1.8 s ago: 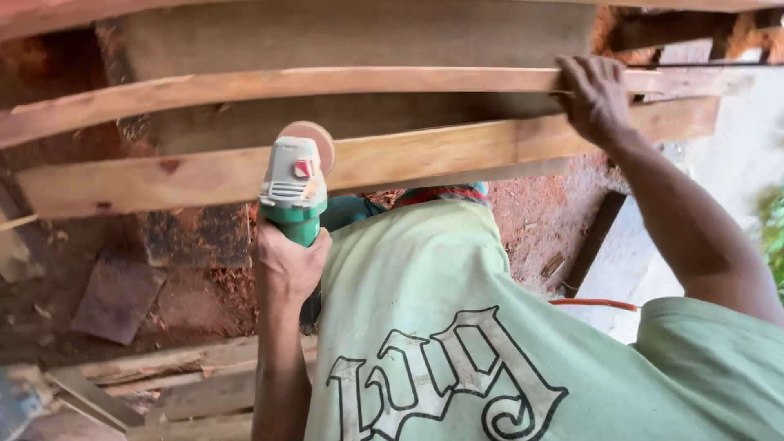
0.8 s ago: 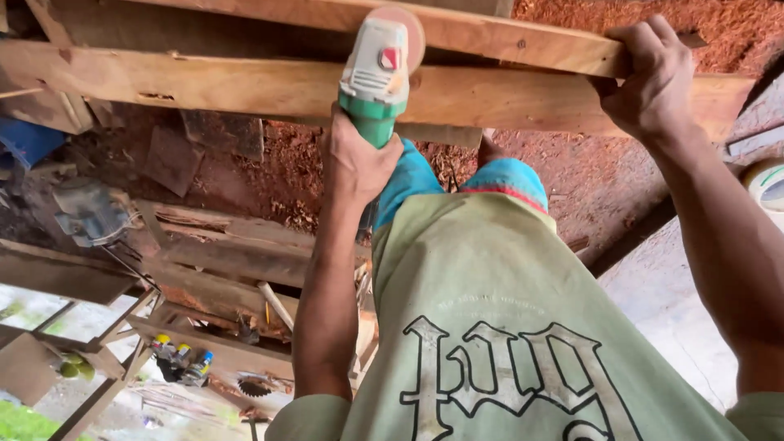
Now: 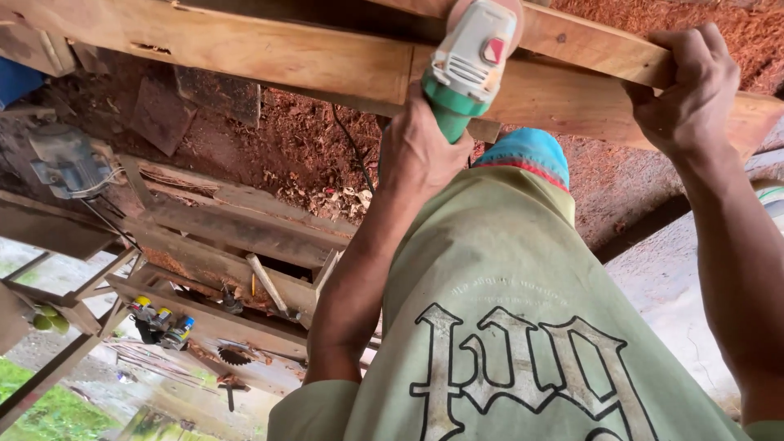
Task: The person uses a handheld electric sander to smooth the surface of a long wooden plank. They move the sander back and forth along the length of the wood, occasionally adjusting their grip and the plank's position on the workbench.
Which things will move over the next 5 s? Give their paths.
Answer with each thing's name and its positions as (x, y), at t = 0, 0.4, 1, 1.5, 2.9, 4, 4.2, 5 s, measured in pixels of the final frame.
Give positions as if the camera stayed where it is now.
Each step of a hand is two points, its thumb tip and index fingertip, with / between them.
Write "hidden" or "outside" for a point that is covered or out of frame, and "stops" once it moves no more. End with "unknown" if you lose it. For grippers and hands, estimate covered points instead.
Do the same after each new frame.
green and white electric sander: (469, 67) (384, 51) (289, 32) (359, 39) outside outside outside outside
long curved wooden plank: (429, 6) (485, 20) (470, 11) (477, 6) outside outside outside outside
left hand: (466, 133)/(430, 96) (397, 111)/(361, 85) (315, 87)/(274, 59) (368, 111)/(339, 75) (215, 51)/(173, 19) (112, 26)/outside (85, 17)/outside (201, 60)/(159, 21)
right hand: (642, 79)/(655, 48) (630, 77)/(662, 48) (635, 88)/(665, 44) (637, 81)/(669, 52) (474, 26)/(515, 7) (517, 47)/(549, 16) (519, 47)/(551, 13) (589, 28)/(608, 13)

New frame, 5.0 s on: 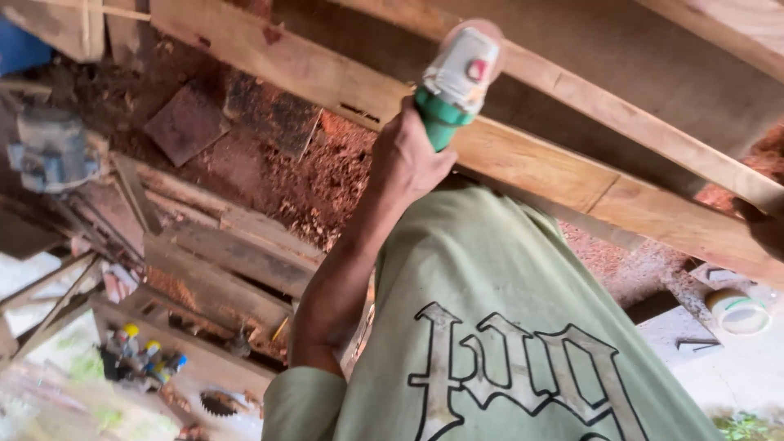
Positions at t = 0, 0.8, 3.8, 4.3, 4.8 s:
green and white electric sander: (456, 86) (463, 89) (203, 22) (210, 23) (382, 84)
long curved wooden plank: (551, 81) (527, 73) hidden hidden (469, 51)
left hand: (450, 152)/(424, 112) (457, 149)/(429, 114) (231, 55)/(205, 39) (240, 63)/(205, 39) (372, 145)/(351, 104)
right hand: (721, 185)/(736, 178) (596, 124)/(631, 118) unknown

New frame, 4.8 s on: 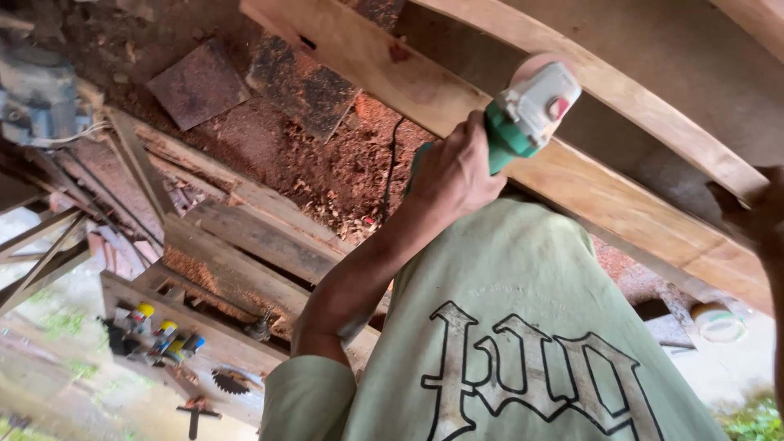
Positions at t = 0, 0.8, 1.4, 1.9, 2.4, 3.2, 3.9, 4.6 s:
green and white electric sander: (527, 113) (455, 185) (493, 178) (599, 233) (734, 320) (768, 327) (709, 289) (762, 324)
long curved wooden plank: (588, 71) outside outside outside outside outside hidden hidden
long wooden plank with mortise slots: (551, 169) (556, 151) (578, 143) (612, 176) (673, 218) (678, 223) (708, 237) (690, 228)
left hand: (499, 174)/(484, 129) (468, 230)/(441, 215) (489, 231)/(456, 216) (590, 276)/(564, 247) (724, 350)/(700, 331) (747, 360)/(729, 332) (707, 320)/(682, 300) (730, 358)/(723, 327)
right hand: (709, 181)/(753, 166) (622, 209)/(635, 156) (612, 180)/(651, 190) outside outside outside stops

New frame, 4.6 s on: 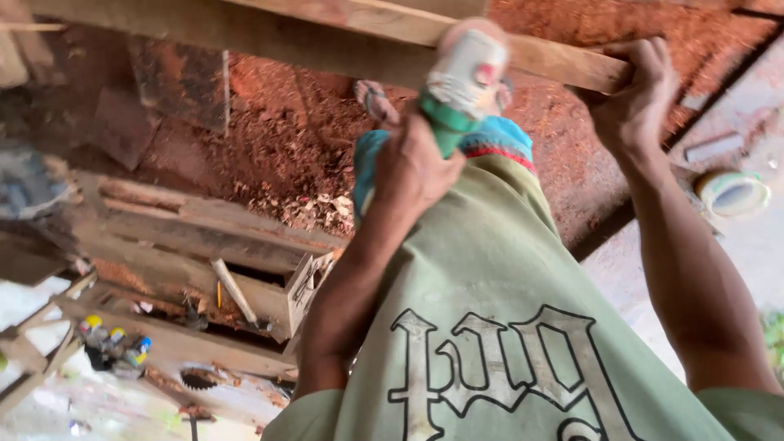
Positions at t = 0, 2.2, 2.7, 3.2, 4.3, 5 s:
green and white electric sander: (461, 88) (161, 19) (266, 31) (150, 1) outside (199, 33)
long wooden plank with mortise slots: (355, 15) hidden outside outside outside (307, 13)
left hand: (454, 150)/(425, 112) (181, 78)/(145, 39) (278, 89)/(231, 43) (171, 68)/(134, 36) (2, 19)/outside (206, 95)/(157, 41)

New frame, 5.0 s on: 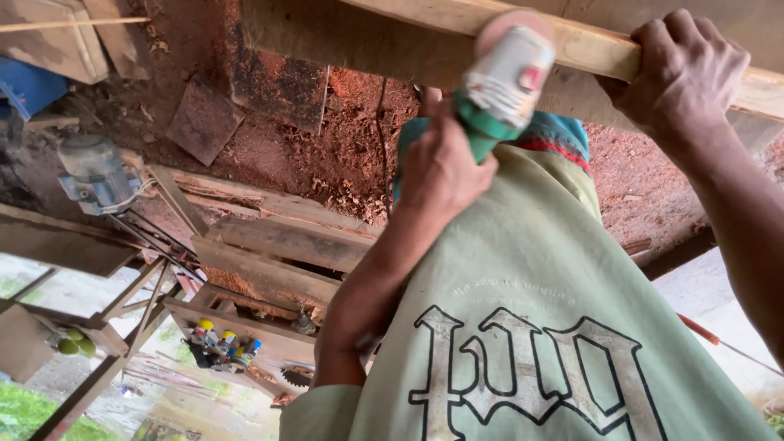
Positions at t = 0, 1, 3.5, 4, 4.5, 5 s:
green and white electric sander: (502, 88) (206, 19) (263, 22) outside (309, 52) (298, 154)
long wooden plank with mortise slots: (570, 47) (489, 12) hidden hidden (482, 23) (459, 22)
left hand: (491, 153)/(441, 95) (253, 72)/(210, 54) (288, 82)/(246, 51) (208, 44)/(159, 8) (316, 119)/(279, 73) (315, 206)/(292, 183)
right hand: (616, 60)/(646, 47) (571, 72)/(609, 14) unknown

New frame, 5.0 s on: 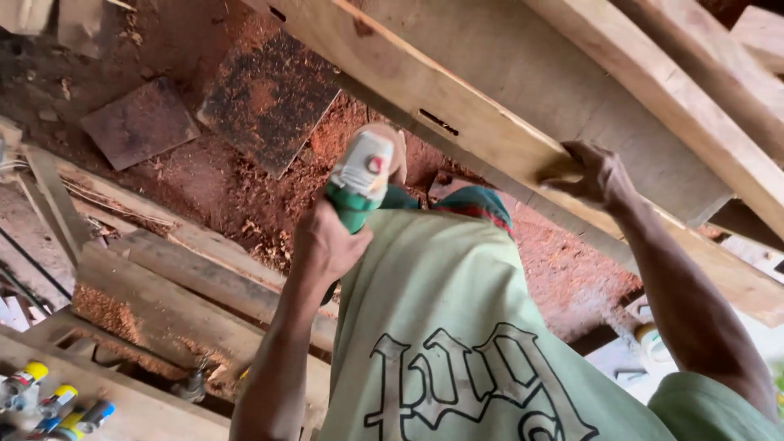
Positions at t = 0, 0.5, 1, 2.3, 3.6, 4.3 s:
green and white electric sander: (361, 180) (380, 279) (424, 316) (673, 297) (731, 357) (713, 352)
long wooden plank with mortise slots: (496, 132) (536, 148) (607, 215) (654, 239) (675, 260) (654, 266)
left hand: (361, 230)/(340, 204) (402, 316)/(378, 312) (442, 350)/(415, 347) (657, 335)/(644, 315) (715, 385)/(713, 350) (695, 384)/(687, 347)
right hand: (542, 183)/(557, 147) (587, 221)/(599, 155) (622, 243)/(644, 224) (731, 327)/(763, 331) (716, 343)/(723, 348) (723, 328)/(735, 331)

